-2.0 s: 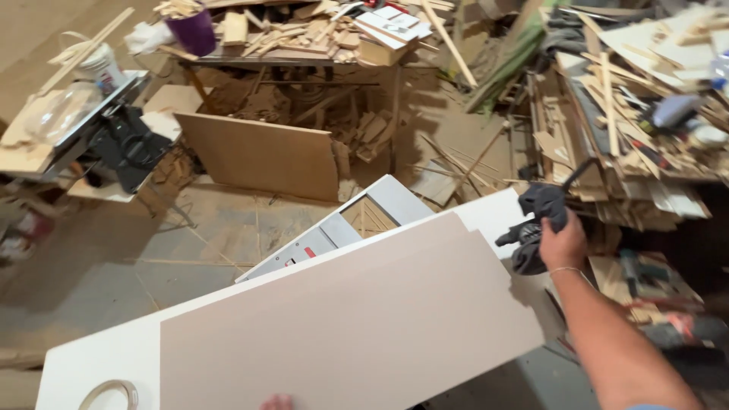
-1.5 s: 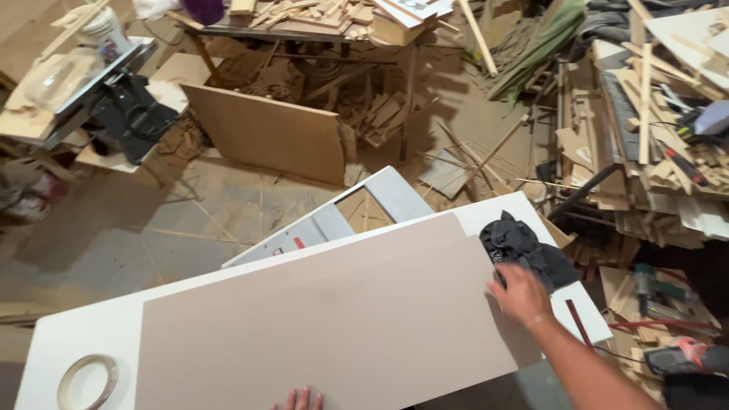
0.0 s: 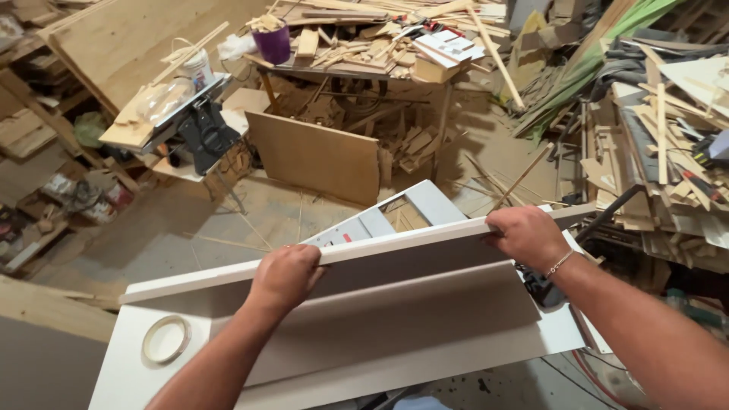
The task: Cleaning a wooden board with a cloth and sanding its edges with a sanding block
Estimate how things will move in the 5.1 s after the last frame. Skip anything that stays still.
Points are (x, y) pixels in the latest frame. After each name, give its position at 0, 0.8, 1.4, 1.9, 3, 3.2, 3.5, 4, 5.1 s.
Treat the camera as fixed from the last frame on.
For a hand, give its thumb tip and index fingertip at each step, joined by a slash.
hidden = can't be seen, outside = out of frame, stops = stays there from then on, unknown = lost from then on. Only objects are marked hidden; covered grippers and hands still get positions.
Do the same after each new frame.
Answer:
dark gray cloth: (540, 287) (540, 287) (542, 279) (563, 246) (374, 316) (364, 338) (401, 332) (494, 318) (503, 308)
beige wooden board: (364, 260) (339, 312) (387, 308) (385, 297) (367, 298) (350, 308) (338, 312) (348, 309) (343, 301)
left hand: (320, 269)/(309, 266) (312, 290)/(295, 289) (417, 261)/(411, 260) (395, 264)/(384, 260) (304, 304)/(292, 288) (295, 305)/(285, 295) (312, 301)/(278, 297) (302, 292)/(266, 295) (312, 292)/(277, 290)
right hand: (483, 239)/(498, 229) (486, 246)/(487, 223) (560, 271)/(574, 275) (608, 204)/(600, 205) (308, 289)/(313, 278) (302, 288)/(323, 288) (355, 268)/(377, 273) (505, 230)/(517, 226) (456, 252)/(447, 229)

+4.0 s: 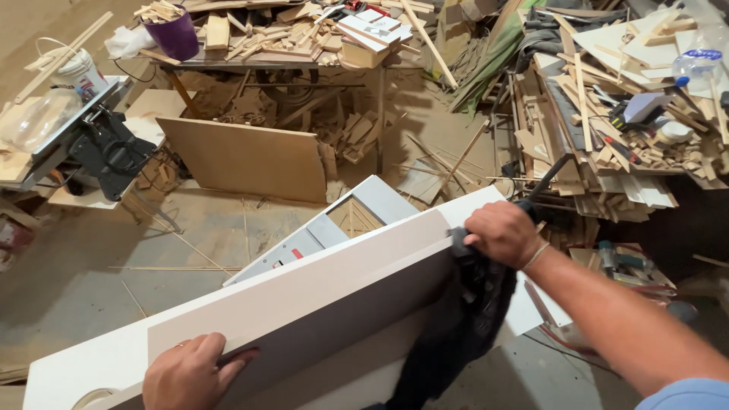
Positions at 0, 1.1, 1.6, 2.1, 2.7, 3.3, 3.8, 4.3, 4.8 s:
dark gray cloth: (461, 313) (467, 314) (429, 328) (447, 307) outside (281, 396) outside outside outside
beige wooden board: (313, 330) (298, 341) (294, 345) (337, 329) (360, 317) (339, 337) (324, 342) (333, 335) (330, 340)
left hand: (253, 349)/(209, 364) (265, 346)/(221, 355) (397, 300)/(388, 267) (427, 268)/(412, 272) (196, 376)/(187, 388) (237, 366)/(227, 370) outside outside outside/(162, 404)
right hand: (465, 243)/(475, 233) (418, 276)/(405, 250) (398, 289)/(385, 249) (455, 273)/(450, 229) (449, 268)/(452, 238) (369, 307)/(379, 280) (369, 311)/(380, 286) (361, 309)/(372, 284) (372, 304)/(383, 277)

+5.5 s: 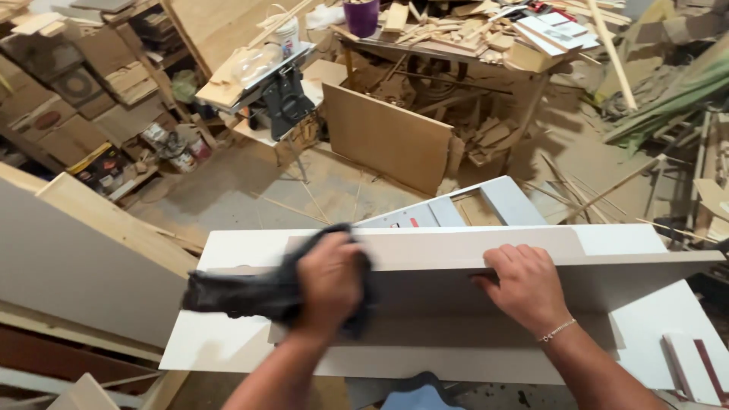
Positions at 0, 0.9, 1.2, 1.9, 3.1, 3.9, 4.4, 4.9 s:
dark gray cloth: (282, 290) (357, 292) (355, 309) (509, 283) (613, 312) stops
beige wooden board: (456, 287) (457, 284) (432, 289) (446, 286) (512, 273) (463, 286) (463, 306) (464, 316)
left hand: (353, 242)/(365, 262) (318, 267)/(310, 259) (330, 261)/(322, 270) (433, 272)/(404, 269) (460, 268)/(424, 273) (217, 270)/(195, 268) (228, 293)/(235, 298) (283, 331)/(284, 325)
right hand: (473, 280)/(491, 263) (402, 266)/(396, 260) (354, 270)/(370, 271) (524, 254)/(531, 267) (697, 251)/(676, 251) outside/(686, 264) outside/(705, 305) outside/(700, 319)

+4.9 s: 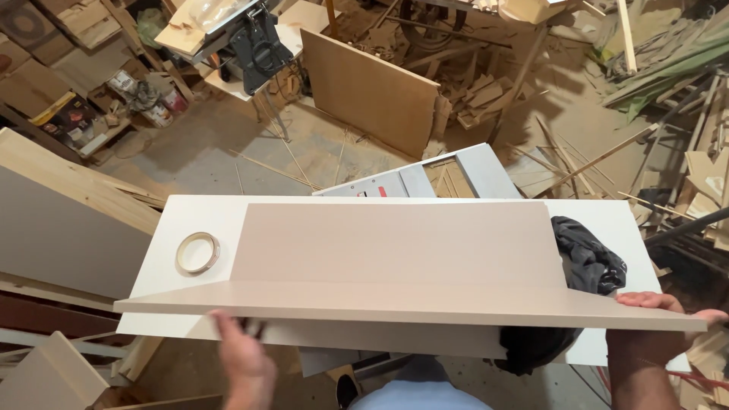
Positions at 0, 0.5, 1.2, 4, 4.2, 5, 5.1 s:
beige wooden board: (404, 304) (394, 282) (367, 251) (420, 350) (412, 353) (327, 328) (321, 320)
left hand: (213, 317)/(224, 306) (154, 285)/(185, 267) (171, 253)/(178, 285) unknown
right hand: (721, 327)/(646, 314) (621, 282)/(655, 282) (571, 185)/(564, 215) (511, 403)/(502, 385) outside/(489, 408) (388, 341)/(399, 323) (383, 324)/(418, 306)

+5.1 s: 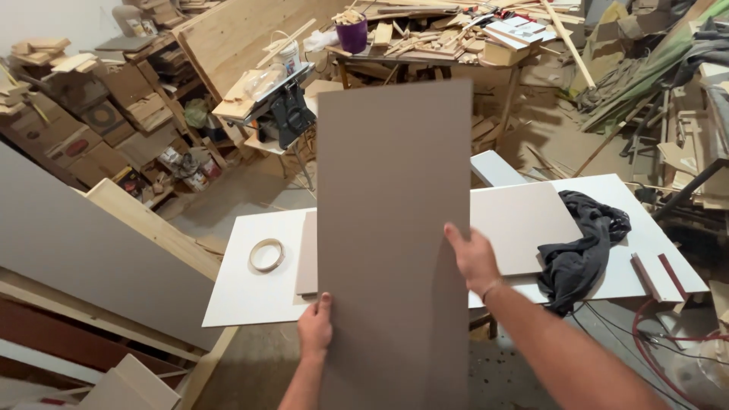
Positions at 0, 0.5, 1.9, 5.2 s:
beige wooden board: (393, 256) (427, 299) (452, 350) (371, 357)
left hand: (327, 296)/(327, 318) (374, 331)/(382, 327) (356, 350)/(366, 345) unknown
right hand: (447, 225)/(467, 228) (431, 207)/(448, 227) outside (590, 265)/(585, 272)

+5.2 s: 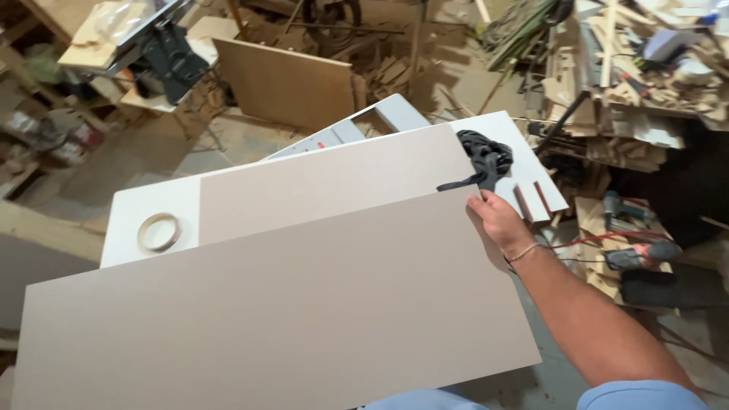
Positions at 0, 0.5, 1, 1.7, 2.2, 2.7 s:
beige wooden board: (279, 313) (253, 350) (222, 372) outside outside outside
right hand: (472, 195)/(469, 201) (419, 196)/(422, 205) (385, 208)/(395, 222) (242, 249)/(259, 256) (56, 303)/(88, 303) outside/(17, 361)

